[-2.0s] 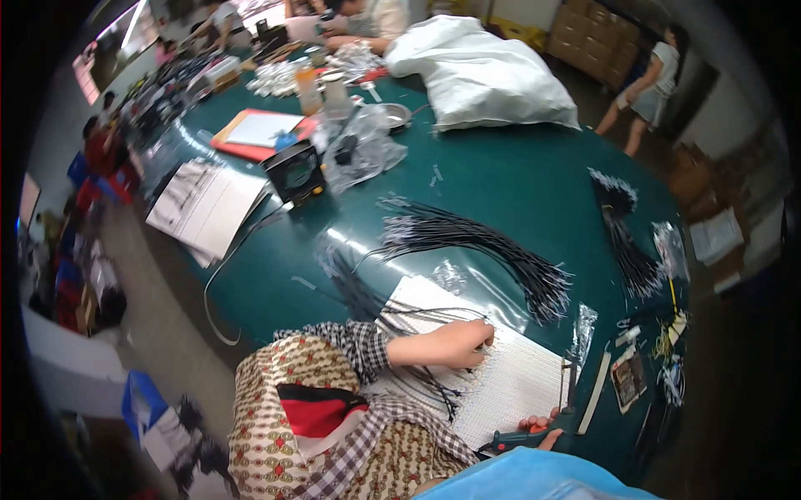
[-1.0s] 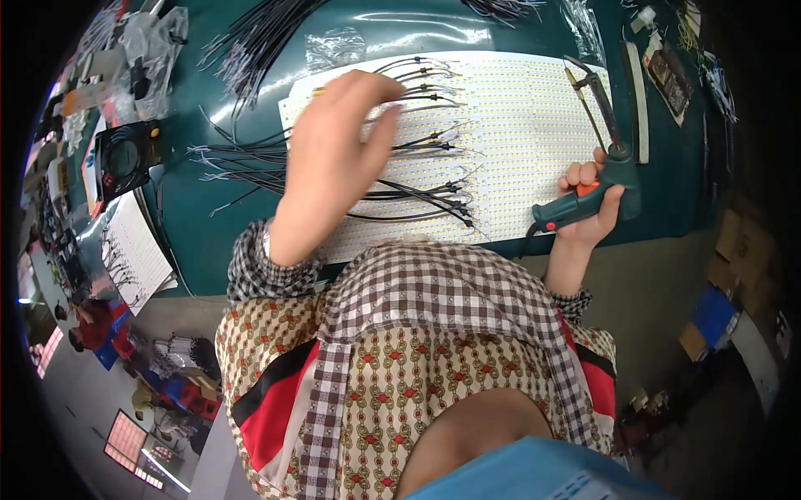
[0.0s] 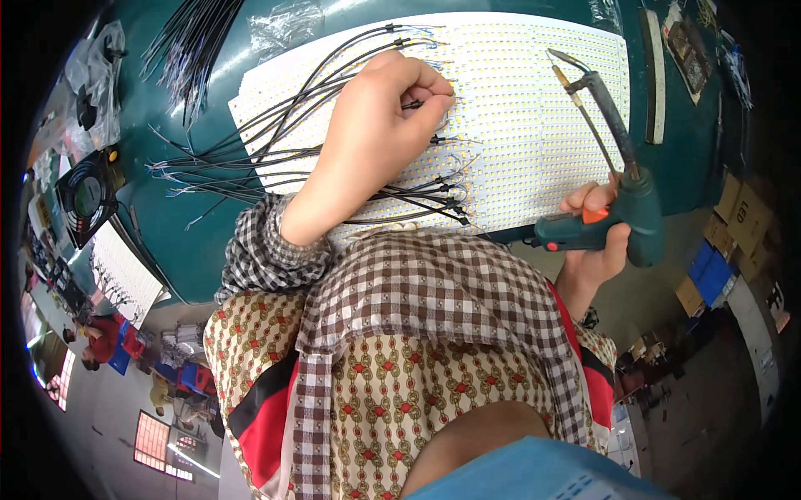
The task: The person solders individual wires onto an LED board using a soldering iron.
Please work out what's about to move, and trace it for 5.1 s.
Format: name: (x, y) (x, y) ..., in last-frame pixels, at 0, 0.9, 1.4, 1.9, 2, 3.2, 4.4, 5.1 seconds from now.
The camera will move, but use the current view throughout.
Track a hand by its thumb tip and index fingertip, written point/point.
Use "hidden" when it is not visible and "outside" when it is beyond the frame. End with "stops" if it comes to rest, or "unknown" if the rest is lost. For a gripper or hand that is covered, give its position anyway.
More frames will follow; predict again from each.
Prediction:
green soldering gun: (635, 194) (595, 212) (571, 213) (566, 206) (566, 206) (592, 211) (590, 213) (584, 217)
left hand: (446, 102)/(442, 92) (449, 98)/(442, 92) (450, 100)/(444, 95) (449, 98)/(444, 93) (450, 98)/(444, 93) (424, 129)/(419, 118) (436, 112)/(429, 103) (450, 107)/(440, 99)
right hand: (628, 238)/(606, 170) (570, 245)/(569, 200) (546, 242)/(540, 225) (541, 239)/(538, 225) (541, 238)/(538, 224) (561, 240)/(555, 222) (559, 242)/(553, 215) (556, 246)/(549, 218)

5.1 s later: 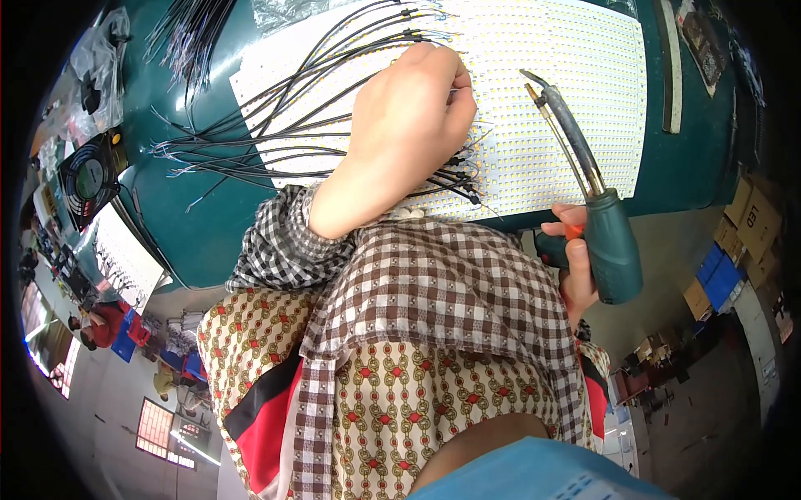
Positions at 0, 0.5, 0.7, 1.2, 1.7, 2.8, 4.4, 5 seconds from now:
green soldering gun: (603, 210) (603, 215) (603, 213) (587, 217) (572, 210) (575, 213) (593, 219) (586, 224)
left hand: (464, 90)/(454, 81) (457, 95)/(452, 89) (461, 95)/(454, 89) (468, 95)/(459, 89) (466, 94)/(456, 88) (468, 96)/(457, 88) (464, 108)/(456, 97) (466, 111)/(458, 105)
right hand: (574, 240)/(567, 210) (572, 244)/(565, 213) (571, 244)/(565, 212) (557, 247)/(551, 224) (523, 243)/(561, 197) (526, 244)/(554, 207) (564, 243)/(558, 217) (557, 253)/(554, 224)

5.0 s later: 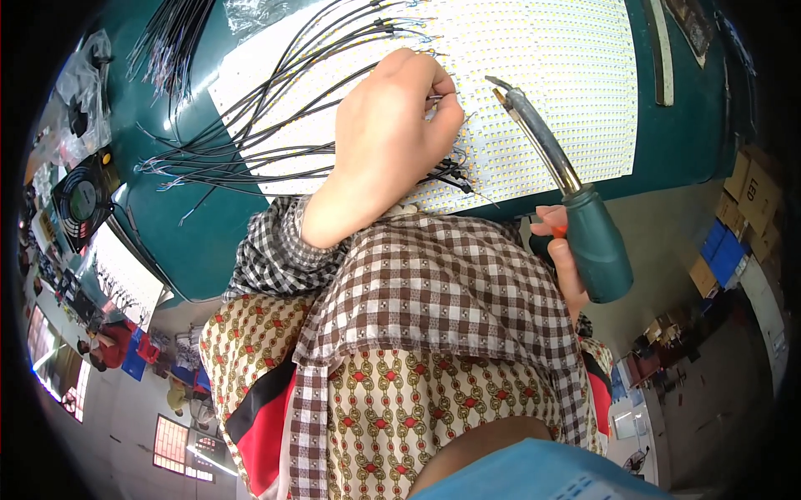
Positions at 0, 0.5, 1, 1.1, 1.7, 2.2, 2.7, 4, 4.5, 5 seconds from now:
green soldering gun: (583, 206) (568, 205) (564, 203) (558, 202) (567, 203) (562, 199) (569, 196) (596, 185) (600, 195) (586, 205)
black lead wire: (294, 117) (296, 117) (296, 120) (296, 121) (298, 116) (296, 120) (297, 110) (288, 99) stops
black lead wire: (297, 147) (297, 147) (297, 147) (297, 147) (297, 147) (297, 147) (297, 147) (284, 122) (293, 127) (296, 112)
right hand: (555, 238)/(550, 208) (543, 237)/(540, 221) (518, 240)/(552, 191) (516, 239)/(548, 189) (522, 240)/(555, 190) (535, 235)/(535, 224) (543, 229)/(539, 219) (566, 217)/(559, 201) (570, 228)/(562, 205) (561, 236)/(551, 207)

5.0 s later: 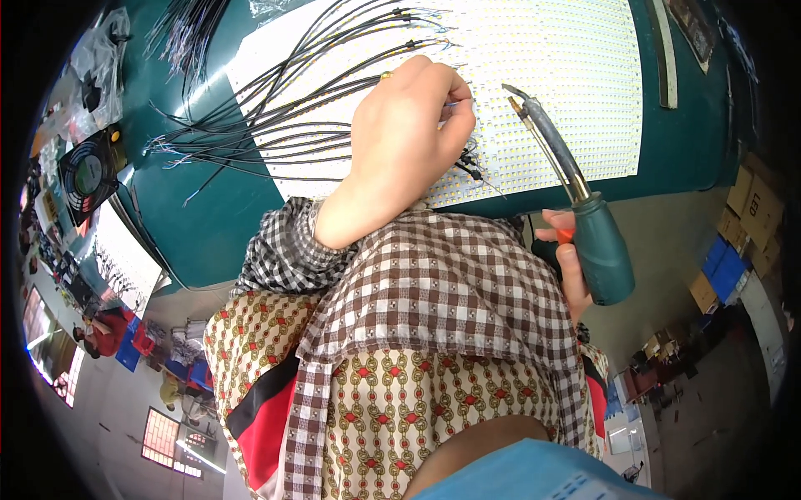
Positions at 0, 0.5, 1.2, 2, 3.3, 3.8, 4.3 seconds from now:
green soldering gun: (589, 212) (588, 219) (573, 219) (573, 209) (591, 189) (594, 195) (589, 210)
black lead wire: (309, 106) (316, 107) (315, 107) (310, 101) (310, 85) stops
black lead wire: (309, 126) (309, 126) (309, 126) (309, 126) (300, 106) (304, 110) (309, 113)
left hand: (463, 102)/(456, 97) (462, 109)/(457, 103) (462, 107)/(454, 102) (455, 99)/(446, 94) (436, 106)/(433, 99) (448, 102)/(445, 92) (456, 107)/(452, 99)
right hand: (565, 243)/(555, 214) (562, 250)/(555, 224) (546, 250)/(545, 236) (538, 242)/(547, 217) (560, 220)/(552, 202) (564, 224)/(555, 206) (562, 242)/(554, 214)

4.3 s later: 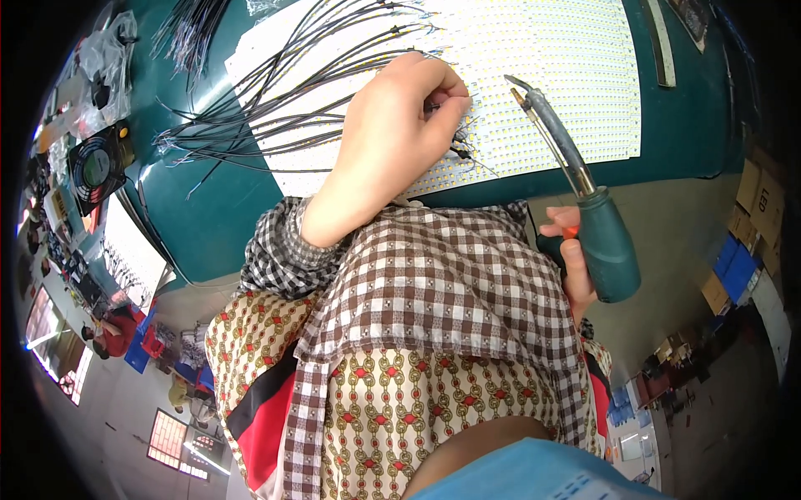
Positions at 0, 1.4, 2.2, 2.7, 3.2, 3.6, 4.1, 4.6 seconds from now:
green soldering gun: (596, 207) (587, 222) (571, 214) (565, 208) (574, 209) (584, 201) (595, 198) (598, 197)
black lead wire: (308, 114) (313, 107) (315, 102) (316, 99) (311, 95) (301, 103) stops
black lead wire: hidden hidden hidden hidden hidden (322, 125) (306, 129) (291, 135)
left hand: (455, 104)/(451, 96) (460, 108)/(452, 103) (452, 103)/(446, 98) (454, 105)/(446, 100) (451, 100)/(442, 95) (356, 122)/(343, 88) (420, 152)/(415, 130) (433, 126)/(416, 113)
right hand: (568, 241)/(560, 212) (542, 255)/(575, 202) (526, 250)/(558, 204) (522, 246)/(555, 200) (544, 240)/(543, 222) (557, 233)/(554, 214) (568, 230)/(560, 207) (567, 228)/(560, 204)

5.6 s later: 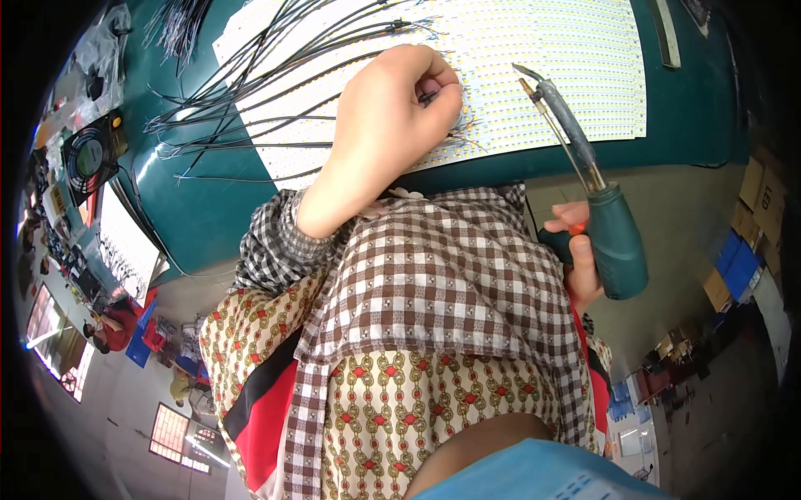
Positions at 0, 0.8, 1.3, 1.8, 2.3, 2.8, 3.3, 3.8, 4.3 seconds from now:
green soldering gun: (606, 204) (587, 214) (581, 216) (577, 209) (575, 205) (580, 193) (582, 178) (595, 185) (557, 149)
black lead wire: (303, 112) (308, 115) (313, 114) (313, 112) (309, 108) (298, 105) (291, 97) (291, 97) hidden
left hand: (452, 94)/(445, 91) (458, 99)/(449, 96) (464, 100)/(454, 97) (464, 95)/(455, 89) (460, 90)/(450, 84) (438, 93)/(430, 80) (423, 99)/(421, 88) (419, 110)/(419, 92) (421, 63)/(411, 67)
right hand: (576, 239)/(568, 210) (559, 244)/(558, 215) (535, 248)/(569, 200) (530, 243)/(562, 197) (528, 238)/(562, 190) (549, 226)/(548, 209) (555, 210)/(552, 192) (565, 215)/(559, 195) (530, 187)/(576, 147)

